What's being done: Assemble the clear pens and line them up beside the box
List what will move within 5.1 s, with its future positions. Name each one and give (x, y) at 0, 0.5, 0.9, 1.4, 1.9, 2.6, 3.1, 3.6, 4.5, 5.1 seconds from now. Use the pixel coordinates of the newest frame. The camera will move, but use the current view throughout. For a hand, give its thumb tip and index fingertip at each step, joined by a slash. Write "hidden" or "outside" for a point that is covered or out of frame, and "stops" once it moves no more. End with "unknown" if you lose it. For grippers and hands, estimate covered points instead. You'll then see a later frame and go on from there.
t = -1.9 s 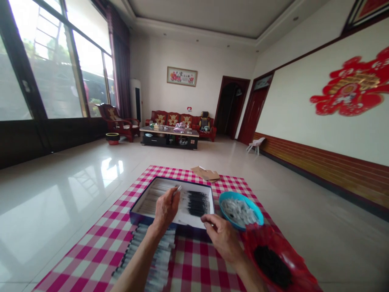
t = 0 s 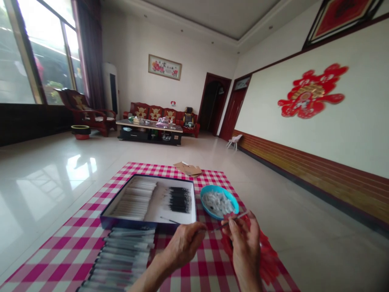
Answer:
clear pen barrel: (190, 235) (192, 237) (192, 244) (191, 247) (187, 254) (188, 261) (188, 265) (193, 269) (185, 263) (182, 257)
black ink refill: (230, 221) (224, 226) (222, 233) (202, 240) hidden hidden hidden hidden hidden hidden
small black pen end plug: hidden hidden hidden hidden hidden hidden hidden (229, 248) (202, 257) (199, 254)
left hand: (203, 233)/(208, 235) (206, 237)/(211, 239) (204, 243)/(209, 246) (203, 246)/(208, 241) (199, 252)/(202, 245) (203, 255)/(205, 254) (201, 259)/(205, 258) (207, 266)/(211, 257) (197, 262)/(202, 260) (190, 256)/(196, 256)
right hand: (233, 220)/(246, 209) (229, 224)/(240, 216) (238, 227)/(239, 225) (211, 236)/(209, 233) (211, 262)/(200, 243) (239, 249)/(231, 249) (241, 247)/(233, 248) (230, 250)/(227, 249) (206, 260)/(197, 254) (202, 254)/(199, 252)

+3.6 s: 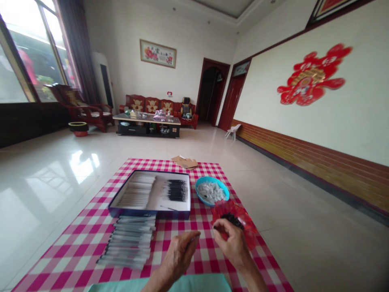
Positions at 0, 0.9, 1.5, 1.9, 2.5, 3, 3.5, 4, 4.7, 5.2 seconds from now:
clear pen barrel: (186, 243) (180, 240) (178, 236) (176, 239) (177, 240) (176, 239) (177, 239) (176, 239) (180, 236) (179, 231)
small black pen end plug: (215, 227) (193, 235) (192, 233) (192, 235) hidden hidden hidden hidden hidden hidden
left hand: (196, 241)/(201, 235) (190, 239)/(194, 237) (185, 235)/(190, 235) (187, 240)/(192, 236) (187, 240)/(192, 239) (187, 240)/(192, 239) (186, 241)/(192, 240) (187, 241)/(192, 237) (187, 241)/(195, 236) (180, 225)/(184, 229)
right hand: (216, 229)/(214, 228) (197, 237)/(190, 233) (194, 233)/(192, 231) (194, 232)/(192, 240) (196, 233)/(194, 242) (195, 233)/(193, 241) (196, 234)/(193, 239) (195, 234)/(192, 238) (197, 233)/(193, 240) (200, 233)/(194, 236)

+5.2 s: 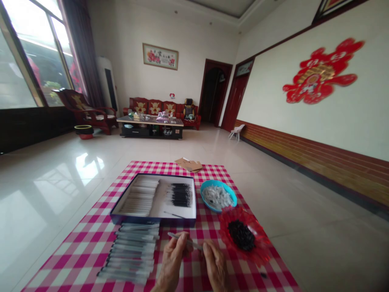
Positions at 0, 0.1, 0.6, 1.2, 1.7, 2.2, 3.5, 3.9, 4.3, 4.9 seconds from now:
clear pen barrel: (184, 241) (186, 240) (187, 243) (187, 245) (183, 244) (186, 247) (185, 250) (188, 250) (190, 247) (197, 253)
clear pen cap: hidden hidden hidden (218, 192) (208, 232) (207, 237) (201, 241) stops
left hand: (185, 235)/(190, 238) (185, 234)/(190, 236) (192, 242)/(195, 234) (192, 244)/(196, 238) (189, 245)/(193, 235) (192, 248)/(197, 240) (190, 249)/(195, 247) (191, 252)/(196, 248) (194, 251)/(197, 248) (201, 247)/(199, 264)
right hand: (207, 244)/(201, 247) (207, 243)/(199, 249) (220, 204)/(216, 202) (220, 192)/(217, 188) (208, 233)/(206, 228) (210, 237)/(207, 229) (202, 240)/(201, 235) (202, 241)/(202, 239) (204, 240)/(203, 238) (205, 239)/(201, 235)

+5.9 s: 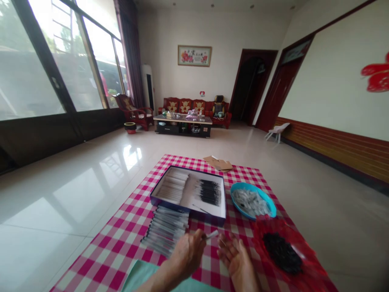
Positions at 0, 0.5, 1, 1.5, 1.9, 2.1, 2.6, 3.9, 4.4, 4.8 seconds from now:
clear pen barrel: (201, 239) (162, 227) hidden hidden hidden hidden hidden hidden hidden hidden
clear pen barrel: hidden hidden hidden hidden hidden hidden hidden (184, 190) (181, 198) (182, 197)
left hand: (204, 241)/(206, 243) (168, 226)/(173, 226) (170, 226)/(176, 217) (175, 223)/(179, 214) (177, 223)/(180, 214) (188, 225)/(193, 219) (180, 188)/(180, 184) (188, 191)/(190, 191) (190, 194)/(188, 198) (189, 193)/(189, 196)
right hand: (240, 240)/(230, 234) (233, 241)/(227, 236) (231, 241)/(226, 237) (232, 241)/(226, 237) (232, 242)/(226, 237) (231, 241)/(225, 237) (229, 243)/(223, 238) (223, 234)/(219, 229) (198, 209)/(199, 208) (199, 202)/(199, 203)

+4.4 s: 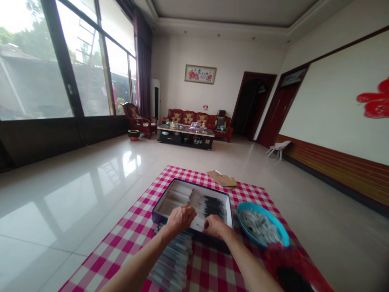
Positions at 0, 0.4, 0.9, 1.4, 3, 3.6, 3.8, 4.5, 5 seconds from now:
clear pen barrel: (185, 216) (185, 215) (199, 238) (213, 261) (229, 272) (226, 269) (229, 274) (232, 290) (233, 291)
black ink refill: (202, 226) (205, 224) (236, 231) (251, 253) hidden hidden hidden hidden hidden
clear pen cap: hidden hidden hidden hidden (251, 219) (251, 266) (251, 274) (250, 288) (251, 289)
left hand: (194, 213)/(192, 217) (194, 211)/(193, 215) (208, 234)/(215, 229) (221, 263)/(230, 257) (241, 277)/(242, 267) (239, 274)/(245, 268) (241, 281)/(246, 277) (244, 291)/outside outside
right hand: (202, 230)/(203, 229) (203, 222)/(204, 224) (242, 224)/(243, 217) (260, 251)/(259, 245) (254, 219)/(249, 218) (257, 266)/(251, 262) (258, 273)/(252, 272) (257, 284)/(251, 287) (256, 284)/(251, 288)

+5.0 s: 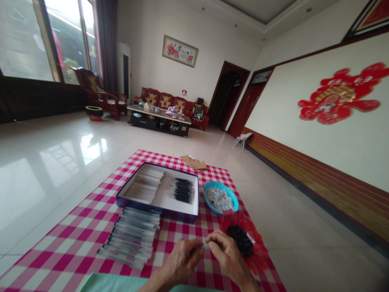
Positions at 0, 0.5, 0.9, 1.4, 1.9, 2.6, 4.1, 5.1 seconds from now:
clear pen barrel: (192, 251) (192, 249) (192, 248) (192, 249) (193, 248) (187, 246) (181, 230) (184, 230)
clear pen cap: (206, 245) (205, 244) (204, 244) (204, 246) (203, 240) (206, 236) (195, 242) (195, 242)
left hand: (201, 251)/(203, 257) (200, 250)/(200, 258) (199, 249)/(200, 256) (201, 252)/(200, 262) (197, 250)/(198, 259) (194, 240)/(195, 245) (173, 208)/(166, 207) (176, 212)/(171, 210)
right hand: (211, 241)/(206, 245) (210, 242)/(205, 245) (208, 241)/(204, 243) (208, 242)/(204, 246) (206, 238)/(203, 230) (208, 231)/(208, 228) (198, 248)/(199, 242) (196, 249)/(195, 240)

